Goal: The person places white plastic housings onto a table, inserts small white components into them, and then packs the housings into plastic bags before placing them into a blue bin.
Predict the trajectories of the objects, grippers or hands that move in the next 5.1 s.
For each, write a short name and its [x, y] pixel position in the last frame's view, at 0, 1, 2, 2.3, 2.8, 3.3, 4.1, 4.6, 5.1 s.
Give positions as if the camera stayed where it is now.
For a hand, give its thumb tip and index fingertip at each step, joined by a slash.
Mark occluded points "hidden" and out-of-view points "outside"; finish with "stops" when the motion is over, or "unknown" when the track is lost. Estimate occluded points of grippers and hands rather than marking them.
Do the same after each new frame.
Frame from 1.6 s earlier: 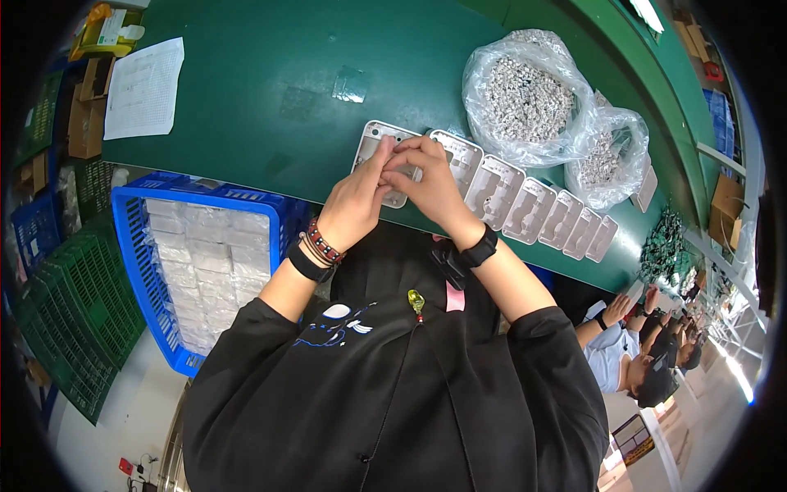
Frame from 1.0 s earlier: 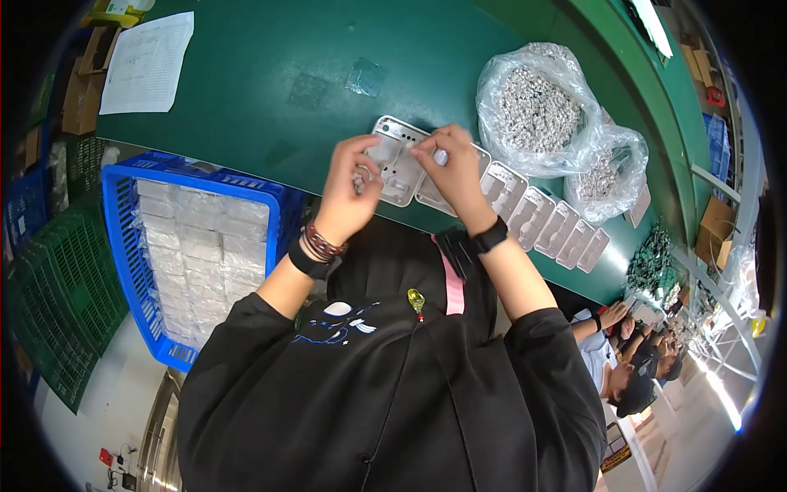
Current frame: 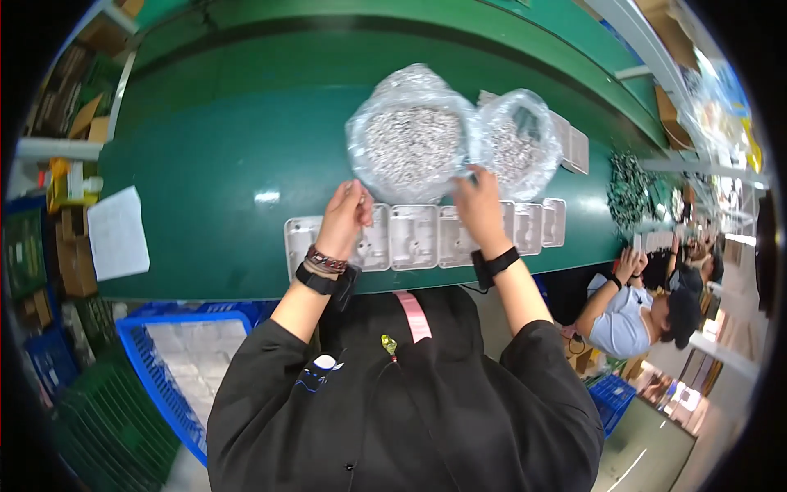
handful of small white components: hidden [551, 151] [606, 231] [586, 234] [591, 256] [573, 243] [557, 236] [560, 233] [571, 241]
left hand: [352, 187]/[361, 190] [529, 196]/[526, 176] [595, 212]/[600, 213] [584, 213]/[591, 216] [595, 243]/[595, 253] [582, 242]/[580, 233] [566, 236]/[566, 226] [571, 222]/[565, 230] [575, 217]/[576, 236]
right hand: [458, 193]/[457, 181] [549, 152]/[547, 147] [617, 239]/[614, 230] [627, 230]/[622, 223] [605, 248]/[605, 247] [597, 222]/[600, 220] [580, 209]/[576, 209] [577, 217]/[572, 215] [581, 237]/[582, 231]

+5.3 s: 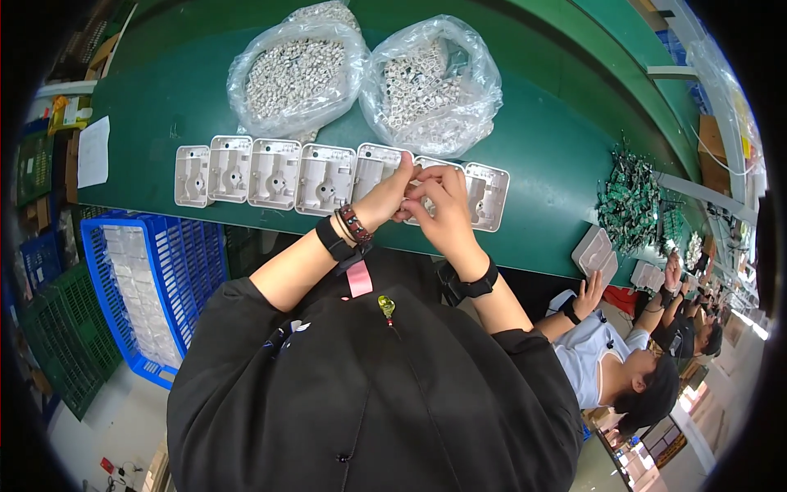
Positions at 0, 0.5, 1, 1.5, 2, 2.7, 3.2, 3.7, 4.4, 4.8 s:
handful of small white components: [407, 199] [399, 208] [387, 208] [359, 188] [345, 192] [341, 190] [322, 185] [319, 189] stops
left hand: [406, 149]/[433, 186] [417, 198]/[418, 212] [402, 209]/[407, 191] [358, 148]/[389, 175] [341, 143]/[375, 180] [357, 177]/[355, 194] [341, 178]/[330, 172] [335, 188]/[324, 178] stops
right hand: [412, 198]/[417, 188] [425, 200]/[432, 195] [425, 164]/[424, 161] [390, 183]/[384, 170] [349, 196]/[350, 185] [361, 184]/[360, 179] [370, 146]/[368, 143] [363, 150]/[354, 149] [357, 153]/[351, 150] [346, 147]/[343, 144]

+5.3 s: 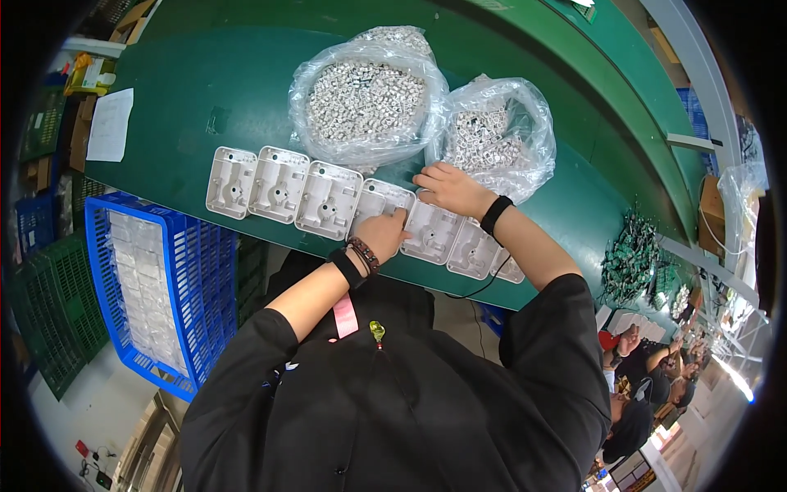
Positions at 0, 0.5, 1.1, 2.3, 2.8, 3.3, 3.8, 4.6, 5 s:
handful of small white components: [390, 234] [389, 233] [358, 231] [350, 224] [341, 222] [330, 219] [321, 229] [302, 208] [283, 208]
left hand: [408, 234]/[398, 223] [405, 227]/[401, 216] [369, 199]/[387, 196] [366, 213]/[364, 223] [354, 210]/[365, 211] [348, 214]/[348, 201] [332, 226]/[336, 213] [298, 175]/[317, 184] [294, 191]/[299, 204]
right hand: [435, 201]/[431, 196] [451, 210]/[443, 203] [372, 229]/[373, 216] [358, 229]/[356, 215] [358, 214]/[361, 208] [376, 197]/[377, 196] [373, 199]/[364, 195] [304, 213]/[298, 199] [301, 207]/[299, 193]

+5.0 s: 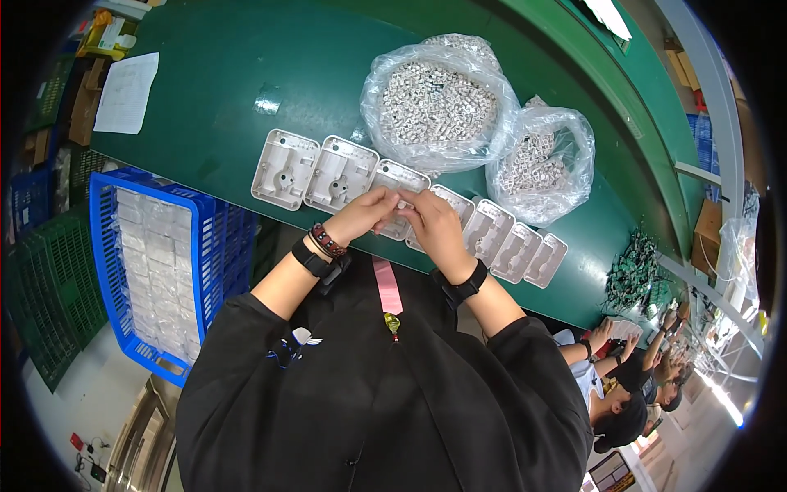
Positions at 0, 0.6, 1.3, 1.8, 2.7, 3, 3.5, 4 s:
handful of small white components: [380, 212] [353, 194] [341, 197] [312, 201] hidden hidden hidden hidden
left hand: [396, 196]/[397, 210] [367, 189]/[368, 187] [346, 185]/[358, 172] [304, 154]/[346, 160] [294, 177]/[293, 156] [305, 180]/[302, 158] [323, 183]/[313, 163] [294, 172]/[290, 159]
right hand: [404, 214]/[406, 200] [395, 171]/[394, 166] [368, 187]/[361, 176] [325, 199]/[319, 191] [340, 148]/[327, 141] [549, 138]/[547, 130] [545, 156]/[549, 153] [552, 158]/[556, 160]

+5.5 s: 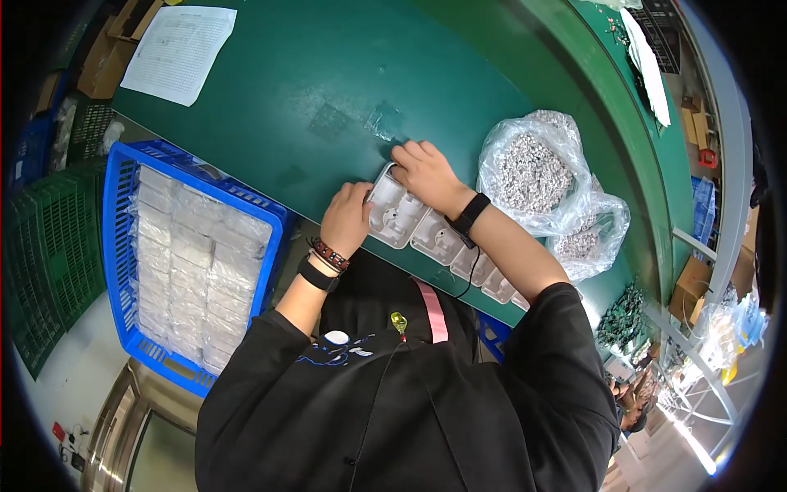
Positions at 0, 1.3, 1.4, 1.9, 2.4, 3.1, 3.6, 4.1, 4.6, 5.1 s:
white plastic housing: [393, 207] [435, 207] [438, 208] [525, 287] [542, 295] [549, 292] [549, 292] [549, 292] [555, 301] [605, 322]
white plastic housing: [438, 234] [474, 229] [481, 233] [550, 300] [545, 296] [558, 298] [558, 298] [558, 298] [563, 306] [604, 325]
white plastic housing: [472, 261] [500, 253] [505, 255] [558, 308] [557, 307] [569, 310] [569, 310] [569, 310] [574, 316] [605, 332]
white plastic housing: [500, 282] [518, 270] [521, 272] [561, 313] [568, 316] [575, 317] [573, 314] [606, 266] stops
white plastic housing: hidden [535, 277] [535, 276] [565, 311] [569, 311] [611, 271] stops
white plastic housing: hidden [553, 295] [554, 295] [578, 322] [585, 321] [621, 287] stops
white plastic housing: hidden [566, 300] [567, 300] [587, 323] [595, 321] [629, 293] stops
left hand: [367, 203]/[368, 186] [479, 192]/[440, 184] [481, 196]/[442, 189] [559, 277]/[533, 278] [570, 283]/[548, 283] unknown
right hand: [402, 175]/[405, 174] [577, 313]/[583, 314] [578, 314]/[583, 315] [597, 334]/[606, 333] [596, 329]/[616, 323] [627, 294]/[643, 294] [578, 341]/[596, 321] [609, 298]/[627, 279] [592, 333]/[599, 321] [614, 330]/[614, 330]

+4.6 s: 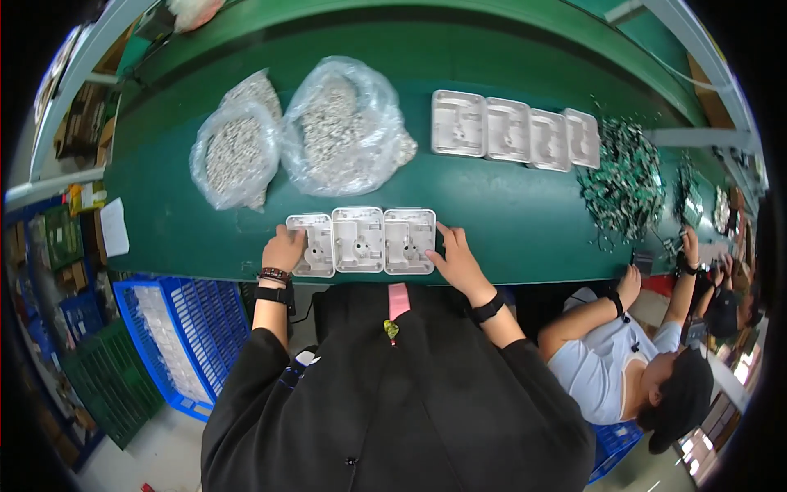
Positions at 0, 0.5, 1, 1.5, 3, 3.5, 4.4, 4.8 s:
white plastic housing: [311, 245] [493, 212] hidden hidden hidden hidden hidden hidden
white plastic housing: [358, 240] [533, 216] hidden hidden hidden hidden hidden hidden
white plastic housing: [409, 241] [567, 225] hidden hidden hidden hidden hidden hidden
white housing in clear plastic bag: hidden hidden hidden hidden [151, 306] [151, 306] [139, 312] [128, 322]
left hand: [303, 230]/[287, 233] [482, 223]/[474, 201] [217, 354]/[219, 348] [187, 408]/[187, 408] [140, 309]/[134, 305] [139, 306]/[137, 304] [129, 318]/[132, 319] [119, 334]/[121, 332]
right hand: [430, 250]/[442, 222] [573, 212]/[581, 210] [271, 337]/[260, 328] [171, 346]/[166, 344] [150, 285]/[144, 279] [149, 284]/[143, 278] [141, 292]/[135, 285] [129, 327]/[125, 327]

